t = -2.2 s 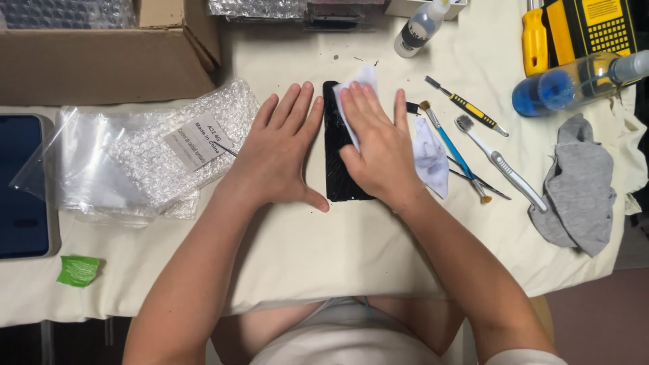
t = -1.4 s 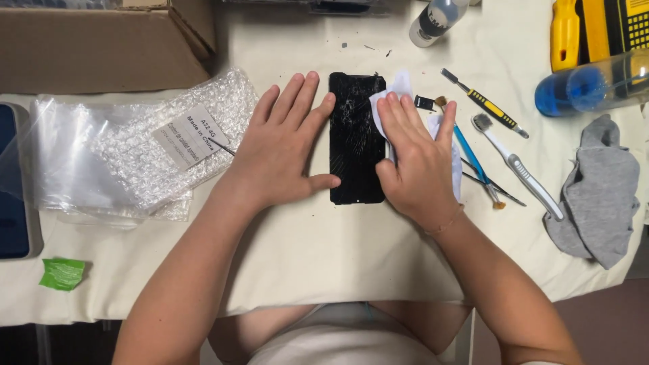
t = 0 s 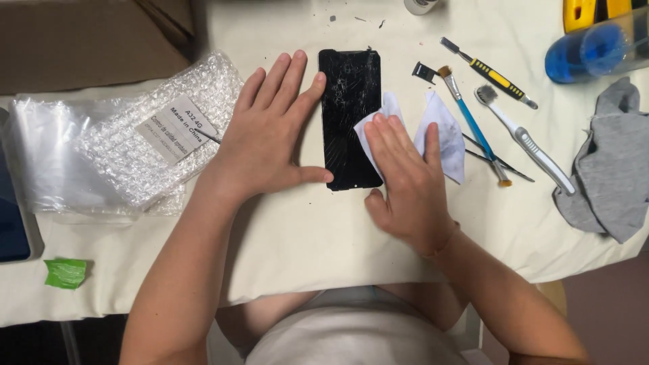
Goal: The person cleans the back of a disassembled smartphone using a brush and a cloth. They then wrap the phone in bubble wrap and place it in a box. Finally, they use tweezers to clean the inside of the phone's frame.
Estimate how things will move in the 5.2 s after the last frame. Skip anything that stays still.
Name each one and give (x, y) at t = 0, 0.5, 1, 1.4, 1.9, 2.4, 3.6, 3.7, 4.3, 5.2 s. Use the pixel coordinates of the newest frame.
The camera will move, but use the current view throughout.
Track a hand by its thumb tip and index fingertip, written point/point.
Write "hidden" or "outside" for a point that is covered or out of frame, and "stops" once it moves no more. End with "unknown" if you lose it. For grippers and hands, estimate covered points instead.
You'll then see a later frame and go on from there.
cracked black phone screen: (350, 119) (351, 118) (349, 121) (348, 119) (334, 122) (334, 122) (334, 122) (334, 122) (324, 143) (310, 174)
white cleaning cloth: (377, 127) (374, 142) (362, 156) (348, 174) (341, 145) (340, 157) (361, 95) (350, 66) (340, 155) (365, 145)
left hand: (336, 181)/(323, 76) (322, 179)/(322, 72) (323, 180)/(322, 73) (318, 177)/(313, 70) (311, 189)/(310, 68) (311, 191)/(308, 69) (312, 194)/(305, 73) (311, 195)/(304, 73) (282, 147)/(314, 81) (253, 120)/(283, 95)
right hand: (379, 192)/(368, 127) (379, 212)/(365, 147) (367, 225)/(353, 160) (357, 238)/(335, 182) (351, 206)/(326, 152) (361, 219)/(328, 159) (353, 154)/(349, 86) (330, 123)/(336, 54) (334, 210)/(328, 158) (339, 197)/(358, 137)

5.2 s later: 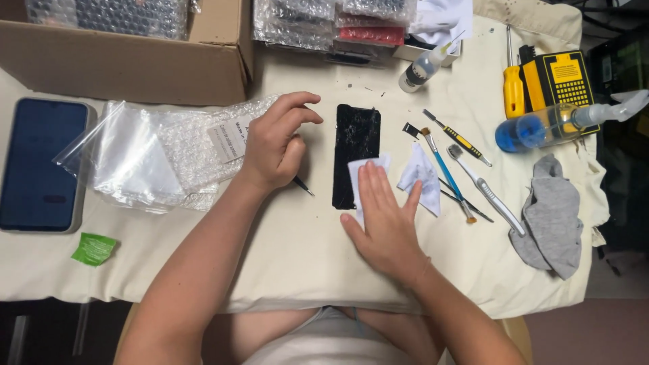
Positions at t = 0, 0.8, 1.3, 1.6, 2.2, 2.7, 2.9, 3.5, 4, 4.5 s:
cracked black phone screen: (356, 152) (356, 152) (356, 152) (356, 152) (356, 152) (356, 152) (356, 152) (356, 152) (352, 184) (370, 182)
white cleaning cloth: (366, 177) (338, 114) (365, 158) (343, 106) (356, 185) (359, 116) (339, 107) (399, 230) (420, 238) (420, 238)
bubble wrap sleeve with white label: (218, 147) (218, 147) (218, 147) (218, 147) (218, 147) (218, 147) (218, 147) (204, 142) (247, 140) (257, 114)
left hand: (293, 141)/(318, 127) (296, 142)/(312, 146) (299, 141)/(309, 149) (300, 140)/(309, 149) (296, 139)/(309, 148) (295, 138)/(309, 146) (298, 139)/(306, 149) (280, 130)/(277, 93) (256, 176)/(273, 111) (275, 137)/(310, 75)
right hand: (343, 215)/(361, 171) (309, 168)/(329, 117) (330, 194)/(360, 148) (309, 150)/(337, 102) (319, 240)/(341, 183) (313, 153)/(346, 109) (311, 147)/(333, 100) (383, 214)/(409, 184) (339, 160)/(386, 123) (376, 140)/(377, 131)

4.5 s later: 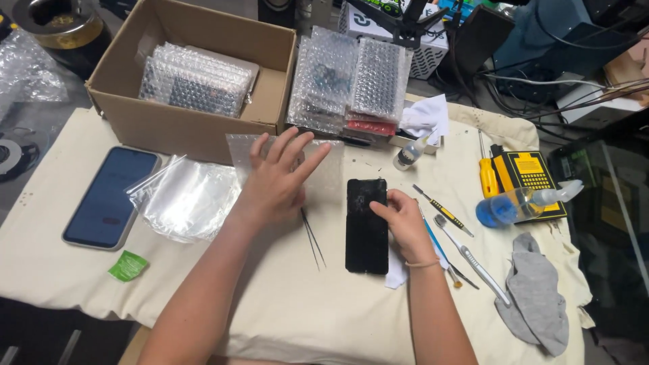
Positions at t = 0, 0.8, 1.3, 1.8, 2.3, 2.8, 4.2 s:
cracked black phone screen: (366, 226) (381, 234) (379, 228) (422, 194) (421, 191) (417, 206) (413, 228)
bubble wrap sleeve with white label: (286, 170) (305, 196) (308, 195) (306, 208) (326, 216) (331, 206) (327, 244)
left hand: (295, 191)/(328, 147) (311, 226)/(335, 157) (323, 227)/(324, 149) (321, 233)/(344, 180) (345, 242)/(362, 179) (360, 247)/(368, 181) (329, 277)/(367, 231)
right hand: (375, 205)/(377, 198) (374, 262)/(370, 234) (389, 240)/(381, 214) (436, 209)/(448, 190) (427, 213)/(441, 196) (396, 245)/(391, 236) (400, 270)/(387, 281)

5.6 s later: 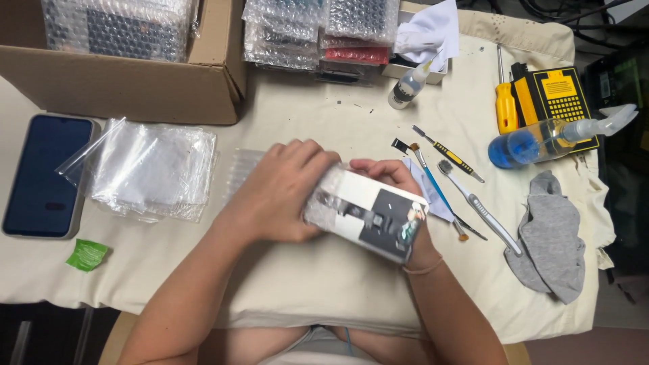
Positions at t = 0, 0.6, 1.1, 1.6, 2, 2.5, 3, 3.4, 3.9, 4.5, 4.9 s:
cracked black phone screen: (365, 213) (351, 170) (338, 178) (348, 169) (362, 175) (347, 176) (385, 147) (393, 159) (390, 154) (375, 171) (380, 171)
bubble wrap sleeve with white label: (289, 188) (265, 167) (273, 177) (291, 162) (304, 171) (286, 173) (329, 133) (344, 153) (341, 149) (342, 164) (353, 170)
left hand: (314, 229)/(340, 160) (294, 197)/(314, 123) (317, 207)/(340, 132) (300, 194)/(331, 127) (316, 208)/(352, 144) (318, 200)/(355, 135) (288, 130)/(241, 78) (315, 182)/(331, 152) (307, 163)/(326, 129) (311, 166)/(333, 141) (293, 173)/(341, 160)
right hand: (368, 190)/(377, 176) (404, 171)/(392, 161) (371, 182)/(370, 164) (393, 172)/(395, 142) (357, 179)/(406, 153) (387, 174)/(392, 152) (430, 153)/(447, 133) (391, 171)/(447, 151) (422, 156)/(454, 133) (411, 165)/(425, 144) (423, 165)/(442, 149)

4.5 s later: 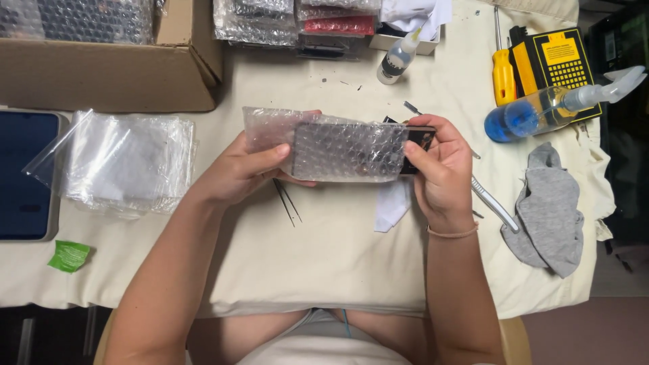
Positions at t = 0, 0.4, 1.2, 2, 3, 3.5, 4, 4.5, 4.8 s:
cracked black phone screen: (362, 151) (368, 151) (331, 194) outside outside stops
bubble wrap sleeve with white label: (324, 146) (338, 152) (311, 202) outside outside stops
disassembled phone frame: hidden hidden hidden hidden (75, 25) outside (308, 153) (316, 155) (329, 150)
plain bubble wrap sleeve: hidden hidden hidden hidden (76, 24) outside (305, 152) (309, 154) (275, 150)
left hand: (291, 150)/(314, 121) (271, 159)/(323, 142) (293, 220)/(348, 170) (244, 114)/(250, 102) (228, 113)/(229, 125) (229, 113)/(234, 110) (285, 167)/(302, 113) (289, 167)/(320, 118) (254, 182)/(285, 112)
right hand: (401, 143)/(415, 120) (413, 142)/(433, 124) (363, 173)/(360, 169) outside (127, 37)/outside outside (349, 160)/(381, 143) (351, 164)/(358, 147) (390, 138)/(382, 138)

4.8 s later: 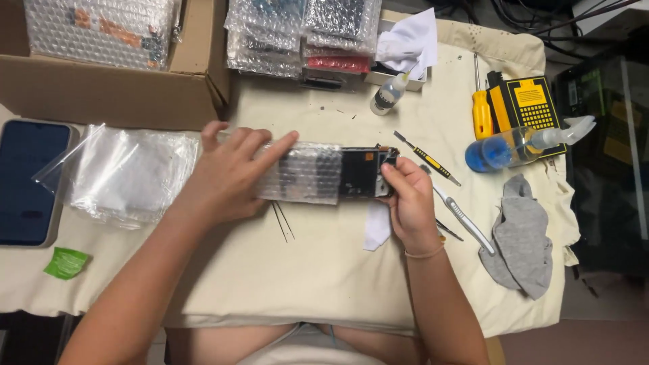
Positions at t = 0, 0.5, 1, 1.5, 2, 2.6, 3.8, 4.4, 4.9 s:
disassembled phone frame: (330, 172) (348, 159) (324, 199) (320, 196) (320, 196) (322, 196) (315, 215) (303, 218) (303, 218)
plain bubble wrap sleeve: (279, 169) (191, 177) (177, 175) stops
straight black tweezers: (281, 218) (281, 218) (281, 218) (279, 186) (323, 165) (374, 191) (373, 167) (325, 172) (310, 177)
curved black tweezers: (447, 229) (447, 229) (447, 229) (447, 229) (447, 229) (447, 229) (447, 229) (431, 221) (475, 226)
left hand: (257, 198)/(293, 137) (211, 219)/(173, 147) (239, 206)/(225, 171) (278, 195)/(266, 203) (322, 185)/(324, 183) (295, 259)/(320, 163) (332, 214)/(340, 207) (303, 193)/(307, 194) (306, 197)/(301, 211)
right hand: (384, 164)/(377, 164) (385, 181)/(392, 161) (342, 237)/(351, 214) (408, 191)/(418, 178) (358, 203)/(374, 168) (358, 205)/(365, 199) (342, 200)/(341, 183) (431, 226)/(423, 210) (482, 236)/(477, 217)

